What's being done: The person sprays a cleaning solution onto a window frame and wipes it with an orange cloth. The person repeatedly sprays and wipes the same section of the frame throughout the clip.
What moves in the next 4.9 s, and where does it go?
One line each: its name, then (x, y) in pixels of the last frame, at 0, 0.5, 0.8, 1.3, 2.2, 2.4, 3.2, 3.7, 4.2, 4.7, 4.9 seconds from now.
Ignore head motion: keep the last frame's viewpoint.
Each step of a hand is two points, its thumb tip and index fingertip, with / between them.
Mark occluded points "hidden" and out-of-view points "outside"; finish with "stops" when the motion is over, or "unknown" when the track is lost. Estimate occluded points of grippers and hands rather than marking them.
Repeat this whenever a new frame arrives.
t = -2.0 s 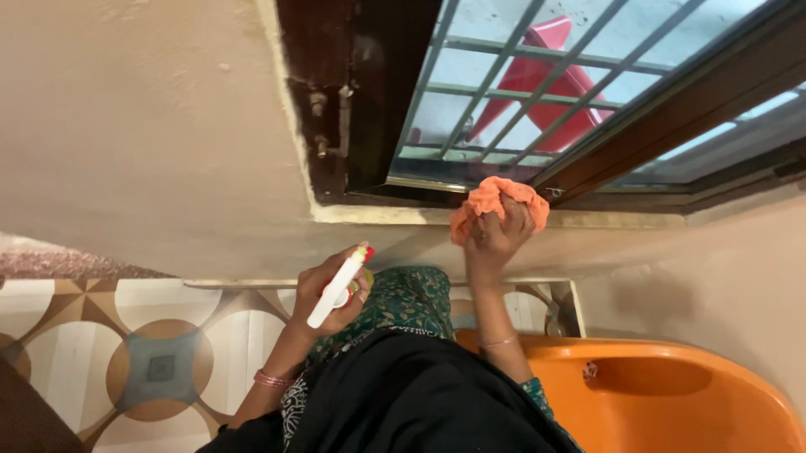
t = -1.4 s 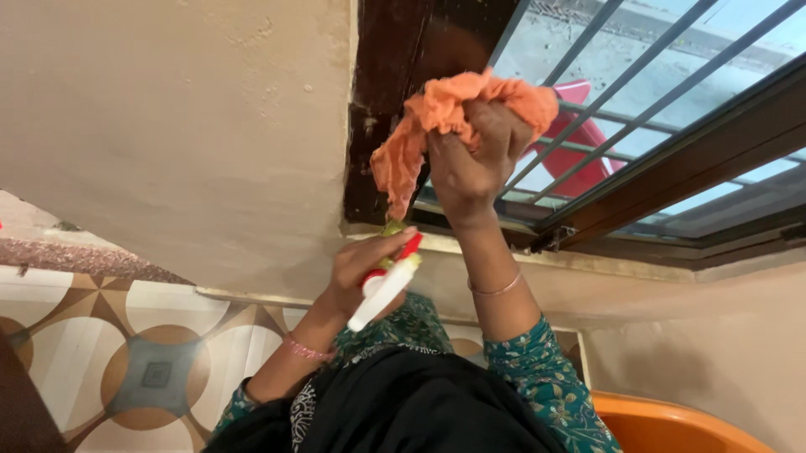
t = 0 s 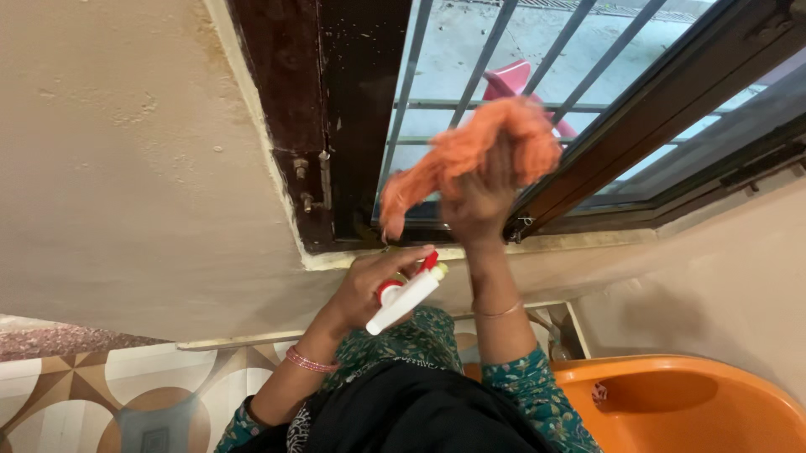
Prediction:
orange cloth: (485, 136) (434, 205) (512, 131) (429, 195) (600, 178) (588, 217) (669, 165) (665, 145) (584, 207) (689, 135) (578, 198)
spray bottle with white and red trigger head: (401, 294) (385, 287) (396, 286) (395, 287) (395, 290) (447, 293) (566, 265) (561, 259) (552, 262) stops
left hand: (422, 307)/(427, 248) (407, 289)/(415, 239) (414, 292)/(421, 237) (414, 293)/(421, 239) (415, 281)/(416, 236) (466, 290)/(472, 245) (571, 264)/(588, 226) (567, 261)/(584, 223) (561, 264)/(573, 223) stops
right hand: (457, 173)/(466, 160) (396, 219)/(409, 192) (473, 154)/(495, 119) (407, 209)/(415, 200) (551, 190)/(575, 168) (583, 210)/(613, 189) (628, 169)/(668, 142) (638, 158)/(667, 127) (557, 220)/(568, 206) (643, 154)/(683, 125) (545, 217)/(562, 192)

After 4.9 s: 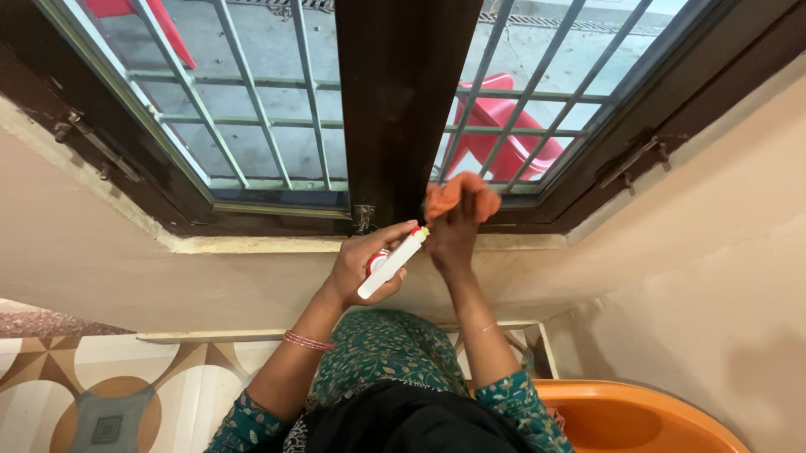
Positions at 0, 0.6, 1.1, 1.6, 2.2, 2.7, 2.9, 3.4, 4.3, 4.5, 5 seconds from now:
orange cloth: (461, 196) (500, 138) (493, 144) (469, 191) (547, 122) (529, 174) (625, 87) (536, 199) (559, 196) (556, 168) (540, 199)
spray bottle with white and red trigger head: (387, 264) (391, 264) (379, 260) (382, 262) (389, 264) (391, 260) (393, 261) (394, 262) (427, 246) (432, 228) (454, 205)
left hand: (401, 268)/(410, 222) (406, 268)/(415, 222) (396, 262)/(406, 216) (398, 263)/(407, 217) (404, 267)/(413, 220) (404, 263)/(414, 217) (408, 266)/(418, 219) (407, 266)/(416, 219) (437, 255)/(465, 219) (445, 251)/(466, 212) (471, 211)/(462, 198)
right hand: (427, 216)/(440, 189) (470, 157)/(507, 117) (459, 165)/(489, 129) (430, 208)/(440, 177) (499, 145)/(518, 103) (491, 175)/(527, 149) (567, 104)/(615, 62) (501, 195)/(538, 178) (524, 192)/(560, 173) (523, 182)/(538, 152) (497, 201)/(517, 182)

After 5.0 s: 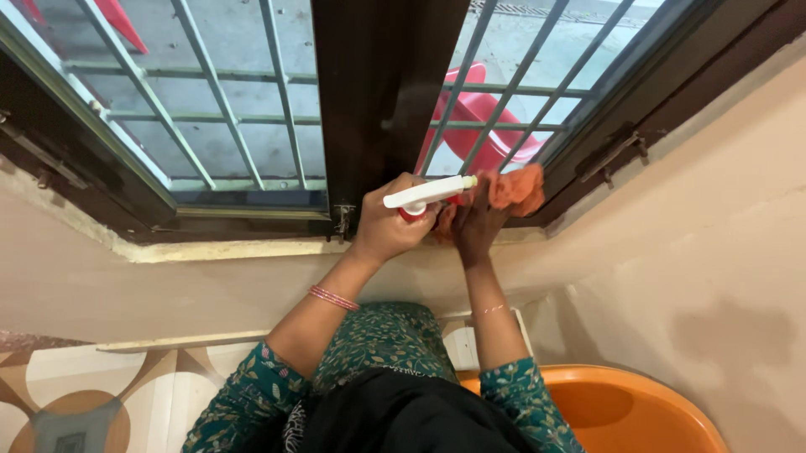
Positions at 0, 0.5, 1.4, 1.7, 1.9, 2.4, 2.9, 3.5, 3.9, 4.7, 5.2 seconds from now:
orange cloth: (508, 190) (533, 95) (546, 54) (485, 128) (480, 188) (469, 192) (471, 190) (471, 185) (473, 173) (477, 151) (462, 173)
spray bottle with white and red trigger head: (419, 199) (413, 197) (418, 197) (426, 213) (423, 233) (412, 219) (419, 213) (425, 211) (415, 216) (420, 204) (416, 212)
left hand: (437, 205)/(427, 191) (427, 206)/(427, 187) (433, 210)/(431, 189) (433, 239)/(452, 192) (431, 254)/(455, 189) (433, 211)/(435, 192) (447, 197)/(439, 181) (449, 200)/(445, 187) (435, 212)/(438, 188) (441, 199)/(440, 189) (433, 207)/(430, 193)
right hand: (466, 194)/(484, 174) (482, 127)/(505, 92) (489, 79)/(502, 42) (440, 148)/(460, 128) (432, 198)/(457, 178) (430, 207)/(443, 186) (430, 207)/(444, 183) (423, 204)/(445, 177) (429, 194)/(435, 177) (434, 177)/(449, 149) (420, 197)/(426, 171)

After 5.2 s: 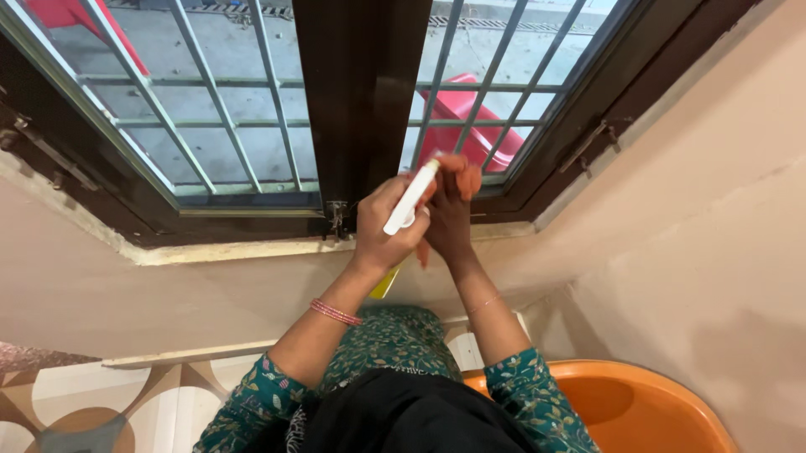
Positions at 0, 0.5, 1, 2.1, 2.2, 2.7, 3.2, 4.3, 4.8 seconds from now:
orange cloth: (453, 176) (546, 111) (502, 194) (398, 167) (397, 141) (361, 245) (287, 190) (179, 213) (102, 181)
spray bottle with white and red trigger head: (405, 214) (399, 229) (411, 218) (238, 270) (206, 269) (128, 261) (114, 278) (34, 311) (47, 311)
left hand: (422, 208)/(419, 195) (412, 219)/(413, 182) (439, 232)/(424, 177) (264, 259)/(251, 214) (232, 254)/(217, 209) (170, 252)/(150, 214) (150, 274)/(138, 222) (80, 299)/(54, 254) (85, 302)/(67, 252)
right hand: (413, 201)/(418, 176) (500, 124)/(527, 91) (448, 198)/(471, 171) (374, 175)/(388, 144) (369, 158)/(389, 125) (350, 261)/(354, 233) (303, 192)/(323, 165) (175, 249)/(168, 239) (109, 218)/(69, 200)

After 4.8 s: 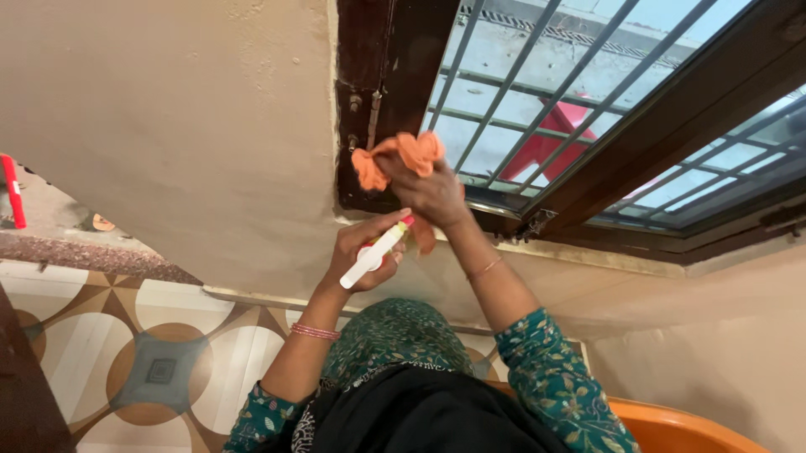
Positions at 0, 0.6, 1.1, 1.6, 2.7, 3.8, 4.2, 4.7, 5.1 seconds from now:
orange cloth: (401, 156) (401, 171) (530, 156) (463, 137) (645, 164) (540, 275) (527, 340) (626, 238) (633, 249)
spray bottle with white and red trigger head: (374, 253) (378, 257) (388, 261) (399, 254) (403, 245) (531, 291) (540, 287) (606, 301) (625, 305)
left hand: (396, 253)/(406, 212) (398, 254)/(410, 214) (409, 258)/(416, 218) (416, 253)/(424, 211) (423, 244)/(429, 199) (548, 298)/(567, 264) (559, 293)/(574, 258) (617, 306)/(643, 267) (634, 311)/(658, 269)
right hand: (392, 187)/(374, 165) (389, 194)/(382, 176) (514, 156)/(531, 125) (443, 148)/(450, 124) (648, 155)/(693, 140) (543, 281)/(539, 274) (533, 313)/(524, 312) (657, 213)/(661, 207) (632, 239)/(631, 234)

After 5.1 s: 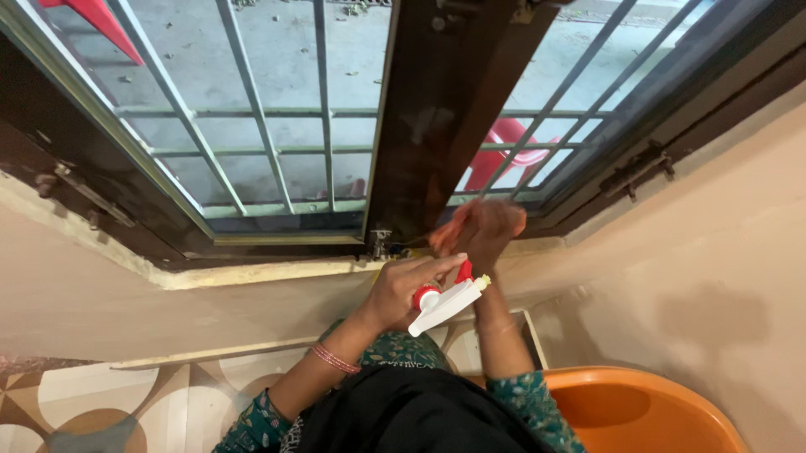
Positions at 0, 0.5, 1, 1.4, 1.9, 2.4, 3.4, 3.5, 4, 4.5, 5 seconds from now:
orange cloth: (466, 226) (485, 193) (597, 128) (478, 201) (630, 115) (487, 219) (497, 227) (519, 225) (397, 250) (350, 283) (413, 260)
spray bottle with white and red trigger head: (440, 301) (422, 262) (422, 260) (420, 261) (416, 263) (415, 261) (380, 287) (367, 287) (260, 324) (136, 318) (74, 324)
left hand: (454, 303)/(463, 253) (438, 265)/(443, 222) (438, 266)/(444, 223) (435, 266)/(441, 220) (433, 269)/(440, 224) (434, 267)/(439, 222) (406, 281)/(410, 239) (396, 280)/(397, 237) (293, 313)/(284, 272) (177, 302)/(156, 260) (125, 306)/(101, 261)
right hand: (460, 217)/(463, 209) (443, 192)/(459, 167) (507, 146)/(552, 123) (454, 191)/(492, 176) (504, 167)/(557, 152) (442, 228)/(472, 212) (485, 226)/(495, 222) (523, 218)/(515, 224) (409, 237)/(410, 231) (358, 284)/(368, 266) (409, 275)/(435, 262)

